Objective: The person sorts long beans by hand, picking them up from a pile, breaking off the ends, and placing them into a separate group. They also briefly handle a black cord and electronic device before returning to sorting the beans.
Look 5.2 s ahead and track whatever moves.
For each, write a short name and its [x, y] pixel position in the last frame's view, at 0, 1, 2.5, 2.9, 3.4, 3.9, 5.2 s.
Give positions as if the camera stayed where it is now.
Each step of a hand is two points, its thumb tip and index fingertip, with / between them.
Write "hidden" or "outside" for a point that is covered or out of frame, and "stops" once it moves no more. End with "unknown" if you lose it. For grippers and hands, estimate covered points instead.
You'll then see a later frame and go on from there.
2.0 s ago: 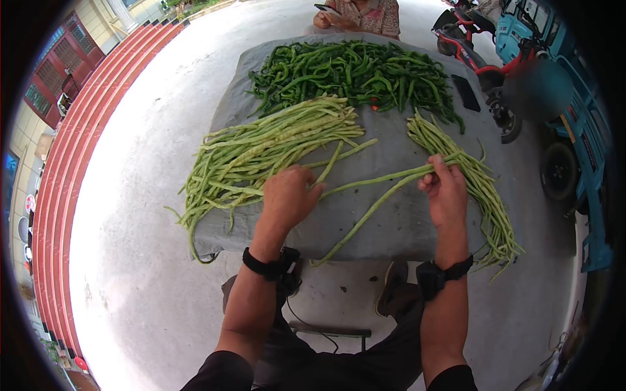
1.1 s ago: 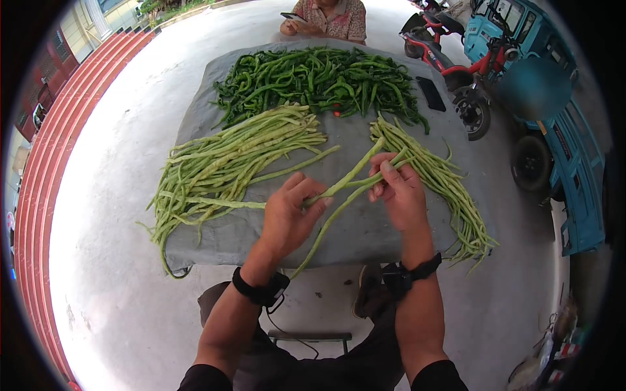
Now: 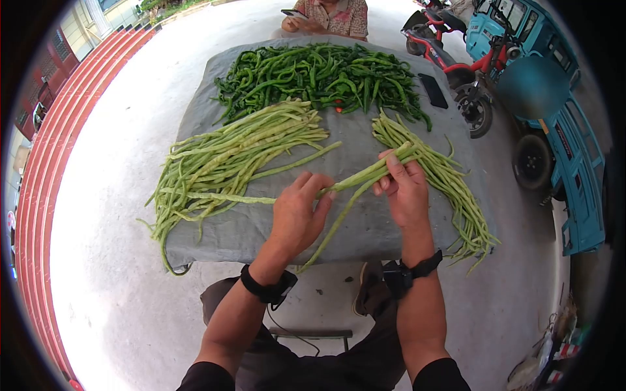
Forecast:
bunch of long green beans: [340, 187] [334, 195] [358, 207] [361, 221] [355, 224] [337, 214] [338, 203]
left hand: [330, 196]/[328, 186] [325, 208]/[318, 197] [358, 230]/[354, 208] [373, 245]/[373, 223] [363, 242]/[361, 232] [336, 230]/[329, 228] [337, 218]/[329, 202]
right hand: [394, 156]/[383, 157] [419, 151]/[407, 150] [424, 153]/[413, 157] [424, 153]/[413, 158] [442, 154]/[432, 154] [438, 153]/[428, 152] [436, 153]/[424, 153]

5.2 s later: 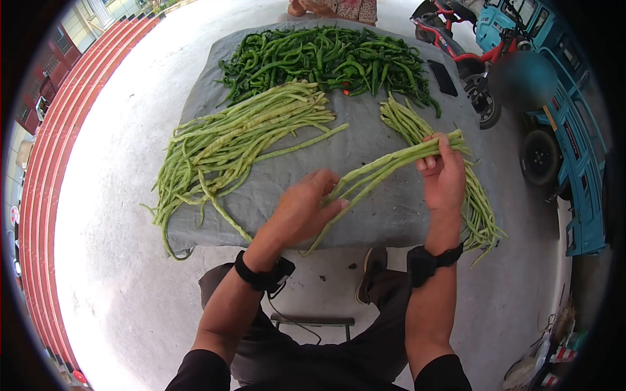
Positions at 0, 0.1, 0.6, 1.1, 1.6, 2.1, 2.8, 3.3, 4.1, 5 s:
bunch of long green beans: [344, 186] [348, 180] [363, 169] [372, 172] [368, 174] [369, 174] [367, 173] [369, 175] [370, 173] [328, 166]
left hand: [343, 201]/[335, 185] [345, 192]/[337, 171] [373, 179]/[374, 149] [372, 185]/[374, 166] [368, 186]/[368, 168] [365, 187]/[363, 171] [363, 181]/[367, 170] [365, 183]/[370, 174] [369, 181]/[367, 178] [308, 124]/[338, 125]
right hand: [446, 138]/[434, 137] [440, 137]/[427, 136] [413, 137]/[397, 141] [401, 144]/[390, 148] [393, 145]/[383, 141] [390, 146]/[383, 145] [390, 151]/[380, 137] [389, 153]/[383, 139] [388, 151]/[380, 143] [320, 227]/[309, 188]

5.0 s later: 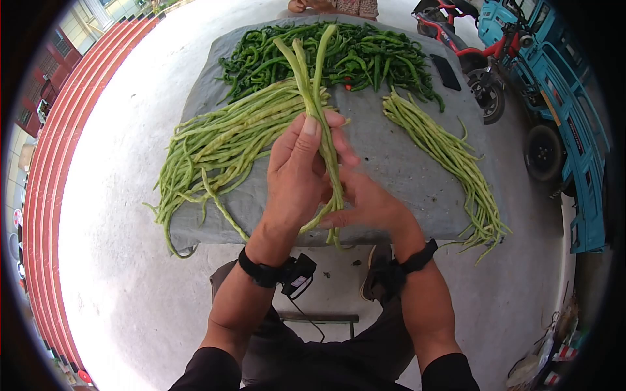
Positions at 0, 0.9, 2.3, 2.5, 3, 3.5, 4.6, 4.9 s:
bunch of long green beans: [330, 161] [296, 162] [307, 163] [308, 163] [315, 166] [311, 166] [428, 169] [454, 173]
left hand: [308, 119]/[339, 119] [200, 124]/[218, 108] [210, 134]/[225, 122] [209, 135]/[224, 122] [211, 135]/[226, 122] [210, 136]/[226, 125] [326, 116]/[342, 113] [393, 124]/[405, 128]
right hand: [322, 224]/[311, 184] [358, 206]/[353, 193] [413, 185]/[416, 161] [415, 178]/[419, 159] [357, 184]/[359, 160] [369, 189]/[373, 180] [505, 211]/[514, 203] [514, 209]/[521, 206]

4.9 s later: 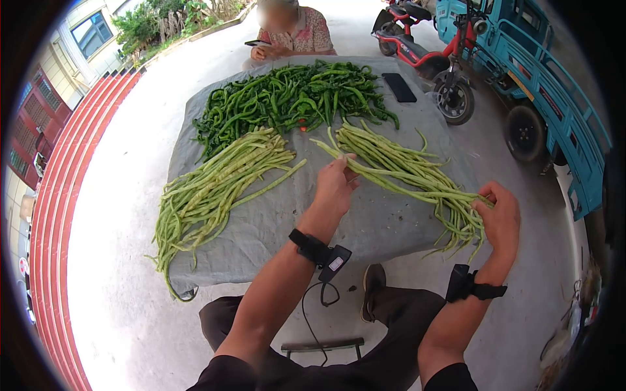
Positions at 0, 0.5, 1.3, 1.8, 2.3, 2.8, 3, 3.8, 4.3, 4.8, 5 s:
pair of pale long beans: hidden hidden hidden hidden hidden hidden hidden [220, 228] [222, 232] [251, 239] [262, 246]
left hand: [341, 155]/[354, 156] [364, 160]/[366, 169] [362, 161]/[358, 166] [332, 172]/[332, 173] [289, 209]/[287, 206] [233, 201]/[225, 191] [233, 204]/[222, 194] [252, 210]/[244, 205] [249, 206]/[244, 207] [283, 230]/[277, 224] [292, 239]/[286, 231]
right hand: [479, 204]/[487, 198] [470, 206]/[477, 202] [472, 198]/[476, 187] [386, 182]/[390, 174] [350, 194]/[353, 190] [318, 203]/[320, 200] [313, 207]/[315, 203] [315, 215]/[317, 210] [293, 228]/[294, 226] [301, 200]/[298, 202] [313, 192]/[309, 190]

